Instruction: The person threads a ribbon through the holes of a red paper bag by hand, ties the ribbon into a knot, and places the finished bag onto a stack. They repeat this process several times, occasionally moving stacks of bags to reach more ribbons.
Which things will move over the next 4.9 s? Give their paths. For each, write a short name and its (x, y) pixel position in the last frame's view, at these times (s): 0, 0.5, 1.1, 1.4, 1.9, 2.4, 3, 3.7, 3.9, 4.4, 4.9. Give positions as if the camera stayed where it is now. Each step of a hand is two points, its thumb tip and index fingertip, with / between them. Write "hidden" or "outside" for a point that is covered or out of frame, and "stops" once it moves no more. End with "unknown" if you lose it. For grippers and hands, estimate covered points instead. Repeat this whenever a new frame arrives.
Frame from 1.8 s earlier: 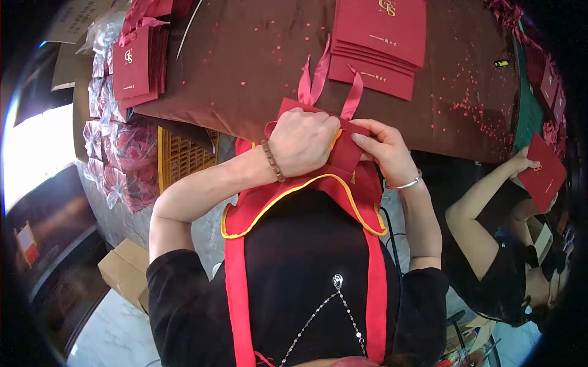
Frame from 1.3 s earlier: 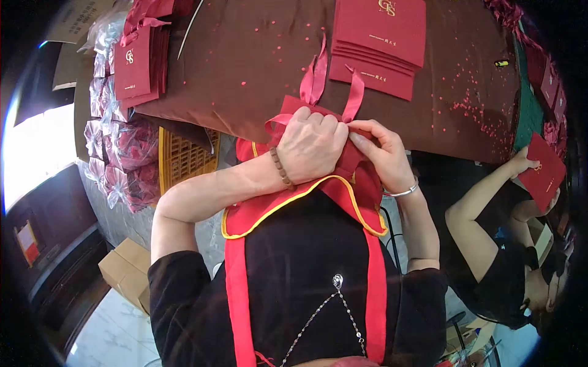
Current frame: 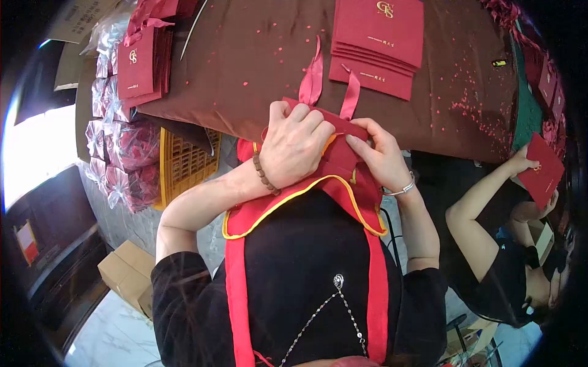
red paper bag: (334, 154) (340, 155) (346, 157) (346, 160) (346, 160) (344, 161) (337, 164) (311, 160) (310, 157) (301, 156) (297, 153)
red satin ribbon: (351, 96) (353, 97) (358, 100) (356, 100) (358, 103) (356, 102) (358, 105) (350, 111) (278, 153) (306, 160) (305, 157)
left hand: (320, 140)/(327, 130) (327, 138)/(331, 133) (334, 142)/(332, 144) (337, 138)/(334, 136) (334, 145)/(333, 144) (330, 143)/(331, 139) (336, 135)/(335, 125) (332, 128)/(330, 128) (332, 133)/(327, 130) (336, 74)/(337, 74) (309, 78)/(307, 63)
right hand: (349, 139)/(347, 128) (351, 141)/(347, 127) (354, 141)/(350, 128) (354, 139)/(354, 124) (355, 142)/(359, 133) (353, 141)/(354, 130) (354, 147)/(354, 135) (347, 149)/(346, 138) stops

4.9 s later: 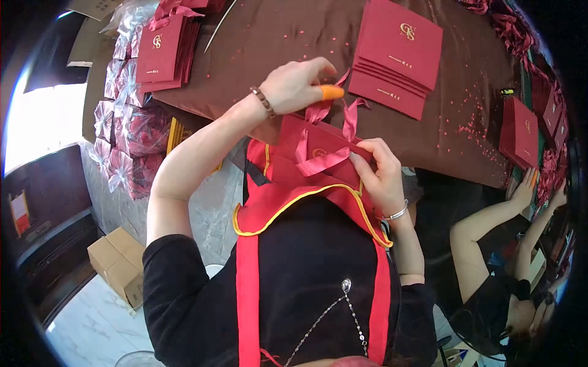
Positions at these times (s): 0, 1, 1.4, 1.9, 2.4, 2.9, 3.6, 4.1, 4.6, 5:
red paper bag: (314, 158) (315, 159) (327, 146) (297, 147) (109, 48) (165, 58) (154, 47) stops
red satin ribbon: (322, 162) (321, 139) (338, 119) (324, 125) (113, 16) (166, 16) (151, 31) stops
red paper bag: (401, 42) (401, 42) (401, 42) (401, 42) (401, 42) (401, 42) (401, 42) (390, 42) (389, 47) (371, 68)
red satin ribbon: hidden hidden hidden outside outside outside outside outside outside (281, 10)
left hand: (330, 89)/(329, 73) (353, 59)/(358, 69) (295, 35)/(305, 26) (291, 133)/(300, 103) (107, 43)/(107, 24) (187, 28)/(178, 19) (261, 3)/outside outside (286, 48)/(300, 32) (274, 99)/(279, 91)
right hand: (354, 155)/(358, 147) (334, 166)/(339, 139) (349, 155)/(352, 130) (338, 133)/(340, 124) (295, 120)/(288, 112) (321, 109)/(314, 101) (441, 63)/(443, 56) (391, 29)/(410, 9) (388, 33)/(409, 12) (375, 46)/(389, 33)

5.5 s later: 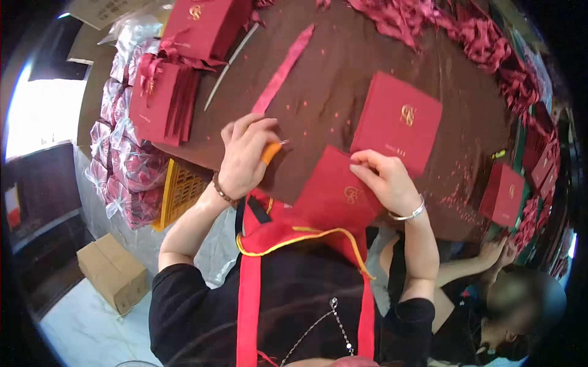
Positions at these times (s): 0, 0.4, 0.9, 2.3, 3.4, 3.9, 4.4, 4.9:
red paper bag: (338, 191) (331, 208) (328, 213) (328, 222) (326, 226) (327, 226) (327, 229) (327, 231)
red satin ribbon: (281, 73) (314, 116) (326, 130) (322, 138) (319, 143) (321, 144) (319, 147) (323, 144)
left hand: (275, 147)/(275, 140) (308, 176)/(312, 171) (315, 191)/(322, 184) (321, 200)/(326, 196) (318, 207)/(322, 205) (317, 207)/(323, 204) (319, 212)/(322, 209) (318, 217)/(323, 211)
right hand: (355, 169)/(357, 161) (350, 185)/(345, 178) (344, 191)/(338, 184) (339, 205)/(332, 197) (337, 210)/(333, 202) (336, 208)/(331, 200) (337, 210)/(334, 201) (336, 215)/(331, 204)

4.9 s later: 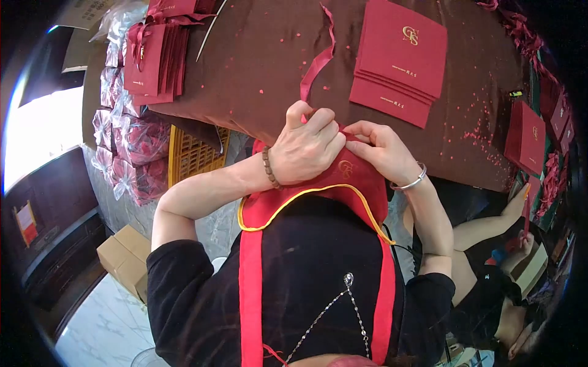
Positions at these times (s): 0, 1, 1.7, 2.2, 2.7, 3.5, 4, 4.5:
red satin ribbon: (320, 62) (318, 67) (317, 70) (317, 73) (318, 74) (319, 73) stops
right hand: (348, 146)/(341, 137) (349, 147)/(344, 136) (348, 148)/(343, 139) (348, 150)/(344, 142) (349, 150)/(347, 138) (351, 152)/(350, 142) (353, 149)/(350, 138) (354, 155)/(354, 144)

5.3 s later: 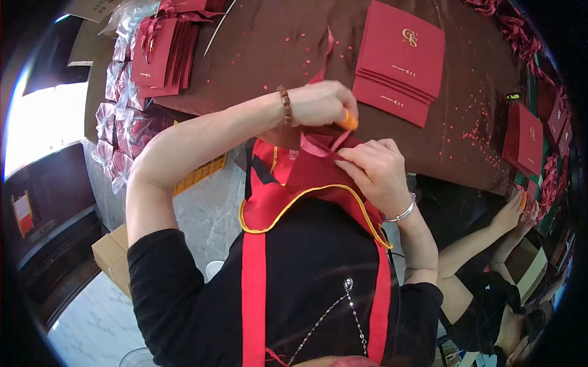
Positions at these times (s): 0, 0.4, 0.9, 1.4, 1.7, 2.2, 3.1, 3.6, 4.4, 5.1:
red paper bag: (326, 171) (333, 163) (334, 162) (338, 165) (340, 166) (351, 171) (357, 178) (353, 177) (326, 171) (325, 166)
red satin ribbon: (314, 143) (297, 95) (296, 104) (353, 113) (363, 120) (295, 123) (299, 126) (300, 127) (308, 146) (331, 150)
left hand: (352, 123)/(349, 125) (306, 37)/(299, 30) (324, 49)/(328, 41) (342, 112)/(359, 110) (355, 119)/(368, 113) (350, 155)/(355, 147) (353, 160)/(350, 163) (350, 170)/(360, 155) (350, 151)/(348, 149) (353, 101)/(350, 97)
right hand: (341, 161)/(344, 156) (348, 144)/(352, 134) (349, 145)/(353, 131) (373, 170)/(379, 155) (379, 161)/(380, 155) (373, 160)/(374, 153) (370, 166)/(373, 159) (370, 165)/(375, 157) (362, 168)/(363, 159) (365, 165)/(369, 158)

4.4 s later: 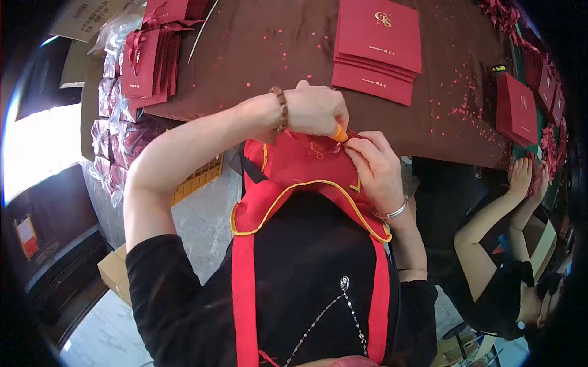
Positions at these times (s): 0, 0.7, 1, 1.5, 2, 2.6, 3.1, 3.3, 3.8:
red paper bag: (314, 158) (313, 154) (319, 149) (307, 148) (297, 148) (293, 129) (319, 123) (317, 117) (314, 127)
red satin ribbon: (294, 135) (316, 135) (322, 152) (304, 169) (302, 163) (327, 52) (327, 51) (318, 46) (319, 60)
left hand: (336, 135)/(334, 134) (332, 84)/(329, 82) (294, 171)/(305, 156) (342, 101)/(352, 100) (346, 104)/(339, 112) (342, 98)/(368, 86) (295, 84)/(298, 75) (287, 86)/(286, 76) outside
right hand: (350, 151)/(350, 142) (353, 148)/(356, 140) (354, 146)/(358, 137) (346, 152)/(347, 143) (337, 149)/(338, 139) (358, 124)/(367, 111) (373, 114)/(382, 117) (364, 100)/(376, 87) (349, 118)/(355, 104)

